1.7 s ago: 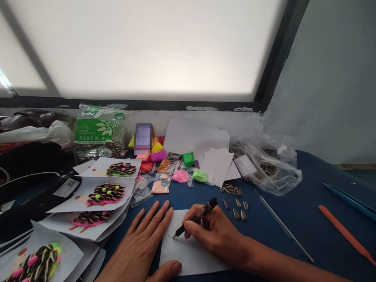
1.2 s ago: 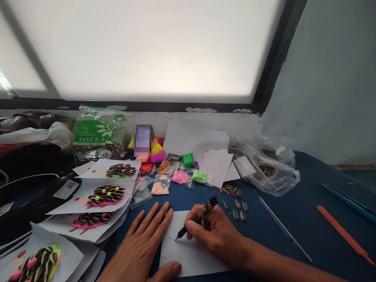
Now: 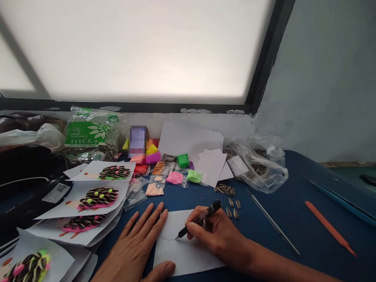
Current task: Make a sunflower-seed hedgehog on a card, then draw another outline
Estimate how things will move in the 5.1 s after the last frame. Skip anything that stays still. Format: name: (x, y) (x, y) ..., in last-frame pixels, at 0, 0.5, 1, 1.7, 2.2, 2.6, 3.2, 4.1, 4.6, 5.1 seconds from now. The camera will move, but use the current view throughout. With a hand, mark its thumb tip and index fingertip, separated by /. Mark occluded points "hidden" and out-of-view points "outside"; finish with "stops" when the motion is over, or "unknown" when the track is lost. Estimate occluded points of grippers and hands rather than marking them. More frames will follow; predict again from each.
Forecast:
black pen: (199, 220) (200, 218) (201, 217) (203, 212) (202, 213) (202, 213) (204, 212) stops
left hand: (166, 264)/(170, 213) (166, 263)/(170, 213) (167, 262)/(171, 213) (167, 262)/(172, 213) (168, 263)/(172, 213) (177, 255)/(184, 212) stops
right hand: (188, 224)/(188, 236) (191, 221)/(191, 234) (191, 220)/(191, 232) (191, 214)/(191, 227) (191, 214)/(192, 227) (192, 215)/(191, 227) (193, 213)/(193, 225) (194, 211)/(194, 226) (193, 212)/(193, 225) (197, 211)/(197, 224)

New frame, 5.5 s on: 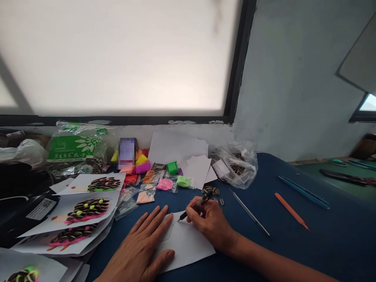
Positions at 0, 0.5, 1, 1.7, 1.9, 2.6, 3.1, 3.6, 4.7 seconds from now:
black pen: (195, 207) (199, 207) (203, 208) (206, 208) (206, 209) (212, 211) (215, 214) stops
right hand: (187, 208)/(187, 219) (190, 208)/(192, 219) (193, 208)/(197, 219) (196, 208)/(200, 220) (197, 209)/(201, 221) (203, 211)/(206, 224) (205, 212)/(211, 226) (207, 213)/(213, 227) (208, 216)/(216, 228)

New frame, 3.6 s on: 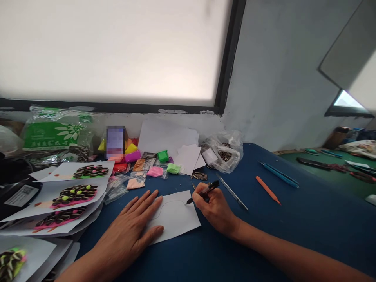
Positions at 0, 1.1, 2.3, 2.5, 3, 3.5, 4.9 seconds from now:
black pen: (203, 193) (203, 194) (203, 193) (187, 202) (170, 208) (167, 209) (175, 212)
left hand: (160, 227)/(165, 198) (159, 228)/(165, 198) (158, 227)/(159, 201) (154, 239)/(157, 199) unknown
right hand: (194, 192)/(199, 203) (195, 195)/(202, 204) (193, 193)/(195, 204) (176, 204)/(175, 209) (159, 213)/(154, 214) (157, 215)/(150, 213) (163, 217)/(161, 221)

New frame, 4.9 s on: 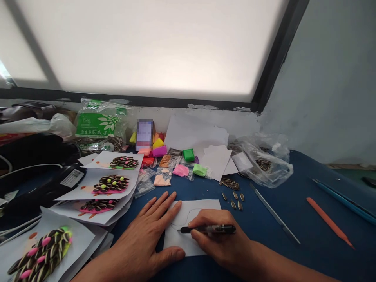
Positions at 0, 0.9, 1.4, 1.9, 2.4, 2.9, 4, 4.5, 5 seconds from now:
black pen: (207, 230) (224, 233) (233, 230) (240, 222) (240, 215) (241, 213) (242, 212) (245, 210) (244, 207)
right hand: (194, 232)/(190, 235) (212, 234)/(208, 239) (220, 229)/(219, 239) (227, 221)/(233, 234) (228, 214)/(234, 227) (228, 210)/(233, 223) (230, 209)/(236, 222) (231, 206)/(236, 217) (231, 203)/(221, 198)

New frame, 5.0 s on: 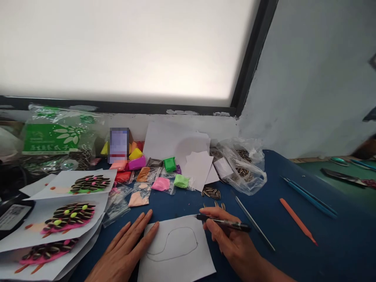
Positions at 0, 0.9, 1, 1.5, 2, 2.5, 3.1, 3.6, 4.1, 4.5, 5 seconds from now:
black pen: (222, 222) (222, 240) (209, 242) (197, 240) (196, 243) (197, 244) (198, 245) (198, 250) (203, 245) (209, 236) (210, 229)
left hand: (155, 281)/(161, 224) (155, 223)/(158, 224) (156, 224)/(159, 225) (160, 217)/(159, 223) (159, 217)/(159, 223) (159, 217)/(159, 223) (159, 218)/(158, 223) (160, 216)/(159, 221) (160, 217)/(158, 223) (158, 211)/(160, 217) (158, 197)/(162, 202)
right hand: (209, 219)/(200, 214) (197, 239)/(197, 246) (186, 245)/(185, 249) (175, 242)/(175, 246) (175, 243)/(177, 251) (176, 242)/(179, 254) (177, 242)/(178, 254) (176, 252)/(178, 263) (181, 245)/(181, 256) (196, 222)/(181, 213) (212, 214)/(196, 212)

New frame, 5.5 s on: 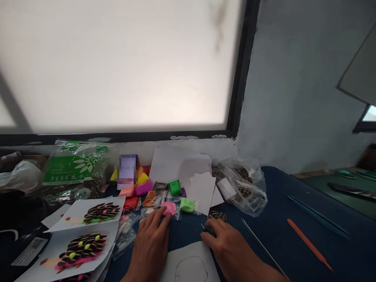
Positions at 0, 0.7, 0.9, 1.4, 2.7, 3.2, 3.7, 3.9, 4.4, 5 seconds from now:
small bag of light green clay: (187, 205) (185, 204) (185, 201) (171, 221) (169, 222) (168, 225) stops
left hand: (162, 226)/(171, 213) (163, 226)/(169, 210) (164, 226)/(169, 210) (175, 212)/(177, 211) (175, 225)/(171, 215) (174, 229)/(172, 216) (173, 224)/(172, 216) (176, 226)/(174, 217) (178, 229)/(174, 218) (176, 226)/(174, 218)
right hand: (217, 245)/(202, 240) (192, 209)/(189, 208) (194, 202)/(189, 207) (180, 216)/(177, 212) (186, 225)/(182, 227) (180, 227)/(172, 218) (179, 232)/(170, 220) (179, 230)/(170, 218) (180, 230)/(171, 221) (178, 234)/(170, 220)

